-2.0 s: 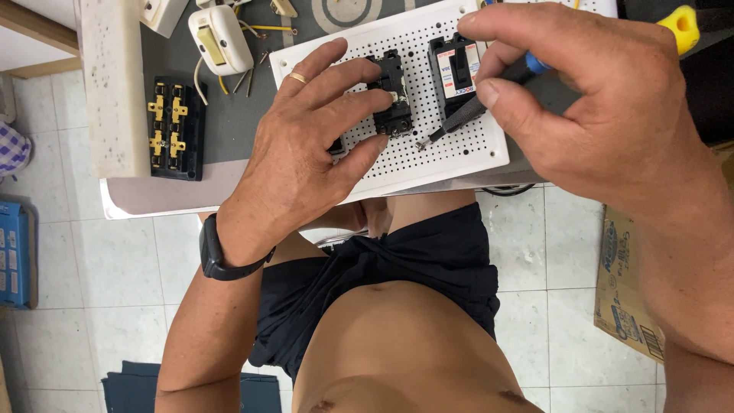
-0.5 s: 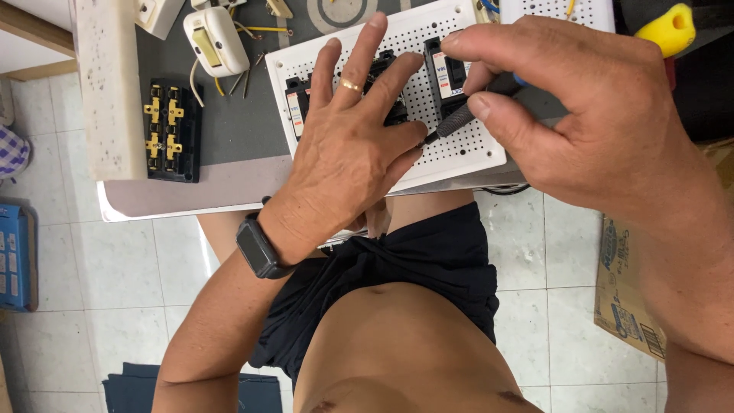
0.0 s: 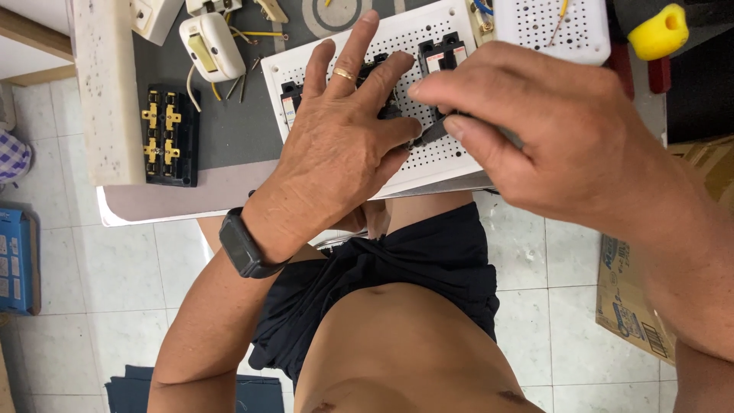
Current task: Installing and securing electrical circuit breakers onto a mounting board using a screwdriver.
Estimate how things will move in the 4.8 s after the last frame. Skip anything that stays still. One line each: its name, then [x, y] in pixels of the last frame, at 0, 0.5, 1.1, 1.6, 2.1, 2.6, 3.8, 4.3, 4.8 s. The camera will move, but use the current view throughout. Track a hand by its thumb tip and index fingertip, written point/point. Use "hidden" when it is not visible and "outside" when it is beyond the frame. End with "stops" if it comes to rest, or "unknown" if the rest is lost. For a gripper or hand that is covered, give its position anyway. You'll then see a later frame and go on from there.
black screwdriver with blue cap: [445, 125] [467, 117] [488, 111] [502, 110] [517, 154] [446, 139] [423, 138] [417, 135] [431, 110]
small metal screw: [411, 145] [409, 142] [412, 148] [405, 146] [404, 147] [405, 142] [395, 145] [391, 143] [400, 144]
left hand: [412, 140]/[405, 139] [400, 133]/[395, 129] [417, 153]/[412, 137] [411, 150]/[408, 149] [410, 148]/[409, 143] [414, 149]/[410, 134] [390, 173]/[385, 159] [399, 168]/[395, 152] [407, 162]/[397, 141]
right hand: [453, 107]/[421, 92] [467, 97]/[438, 74] [477, 95]/[466, 60] [503, 100]/[498, 51] [465, 132]/[424, 132] [468, 126]/[442, 103] [443, 100]/[410, 107] [440, 99]/[397, 99] [419, 95]/[391, 78]

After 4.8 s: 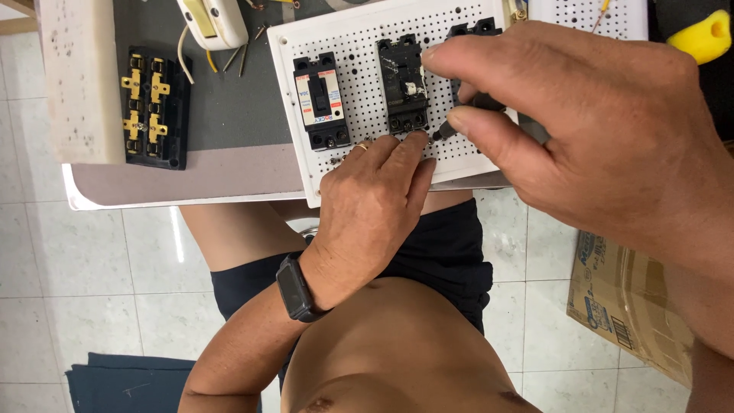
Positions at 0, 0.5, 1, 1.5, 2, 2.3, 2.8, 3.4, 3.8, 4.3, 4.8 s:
black screwdriver with blue cap: [479, 107] [483, 118] [470, 115] [476, 113] [490, 125] [492, 129] [502, 142] [497, 146] [505, 138] [503, 134] [581, 151]
small metal screw: [430, 140] [432, 139] [427, 144] [421, 148] [424, 146] [424, 145] [427, 145] [422, 146] [431, 146] [429, 145] [447, 141]
left hand: [429, 158]/[420, 135] [430, 147]/[419, 142] [279, 172]/[282, 164] [117, 117]/[61, 94] [114, 113]/[52, 92] [113, 114]/[47, 94] [106, 118]/[46, 102] [104, 125]/[44, 99] [104, 121]/[56, 95] [106, 117]/[64, 98] [131, 127]/[93, 107]
right hand: [465, 88]/[439, 66] [454, 105]/[452, 89] [431, 109]/[430, 77] [430, 134]/[450, 74] [464, 148]/[540, 105] [470, 156]/[553, 104] [493, 154]/[547, 120] [484, 170]/[513, 110] [502, 163]/[529, 102] [480, 147]/[575, 110] [586, 151]/[600, 129]

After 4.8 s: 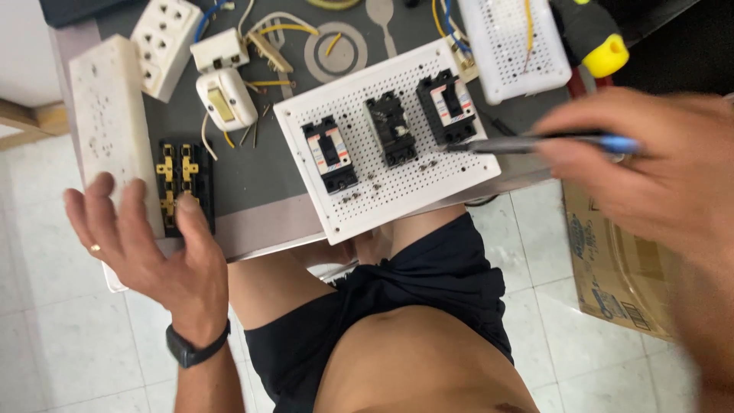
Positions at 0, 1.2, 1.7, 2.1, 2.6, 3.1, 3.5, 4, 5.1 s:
black screwdriver with blue cap: [539, 145] [592, 101] [599, 98] [586, 92] [593, 112] [651, 86] [542, 74] [487, 104] [504, 109]
white perforated board with three circuit breakers: [388, 140] [398, 131] [400, 164] [390, 183] [375, 155] [368, 146] stops
left hand: [176, 196]/[146, 185] [343, 143]/[311, 99] [338, 141]/[342, 70] [427, 132]/[463, 140] [408, 106]/[442, 114] [347, 201]/[295, 144] [345, 197]/[294, 145] stops
right hand: [543, 144]/[547, 126] [646, 96]/[618, 96] [655, 87]/[611, 89] [648, 89]/[602, 82] [631, 109]/[612, 106] [677, 96]/[625, 106] [626, 19]/[536, 72] [492, 79]/[462, 76] [463, 111]/[436, 88]

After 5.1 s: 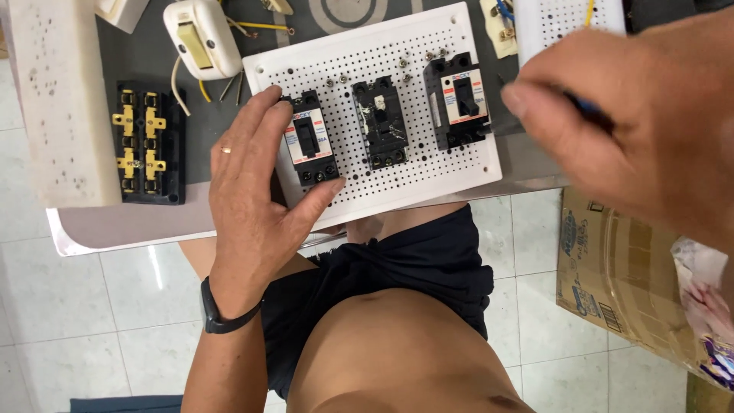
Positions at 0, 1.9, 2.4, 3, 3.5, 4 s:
black screwdriver with blue cap: [568, 106] [555, 122] [555, 118] [555, 111] [557, 94] [552, 103]
left hand: [343, 178]/[288, 107] [288, 181]/[218, 101] [254, 173]/[220, 116] [253, 170]/[248, 125] [264, 173]/[263, 135] [266, 169]/[272, 138]
right hand: [513, 100]/[484, 64] [567, 87]/[568, 66] unknown

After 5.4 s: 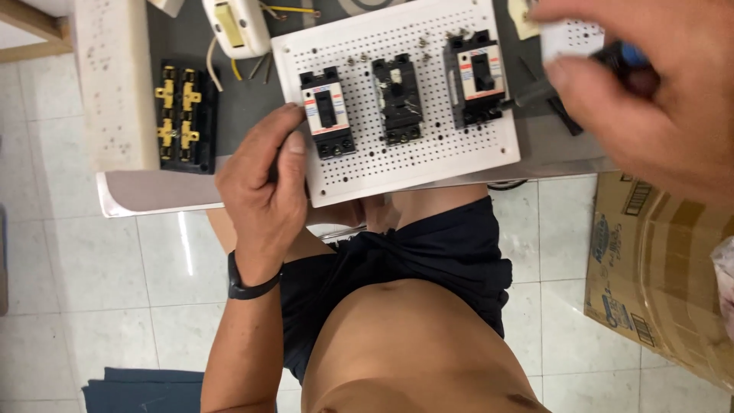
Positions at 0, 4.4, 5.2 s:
black screwdriver with blue cap: [568, 78] [528, 95] [501, 115]
small metal screw: [500, 107] [456, 125] [443, 135]
right hand: [562, 76]/[523, 31] [556, 83]/[486, 29] [520, 106]/[466, 65]

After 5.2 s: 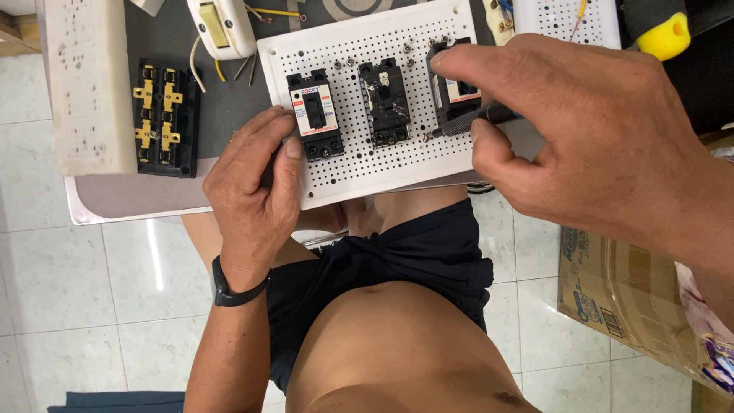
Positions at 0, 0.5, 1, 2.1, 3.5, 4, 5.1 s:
black screwdriver with blue cap: [482, 117] [473, 117] [468, 120] [475, 101] [476, 115] stops
right hand: [499, 109]/[449, 70] [472, 105]/[428, 73] [469, 110]/[420, 77] [428, 105]/[474, 102] [459, 127]/[535, 94] [468, 141]/[504, 92] [482, 135]/[525, 92]

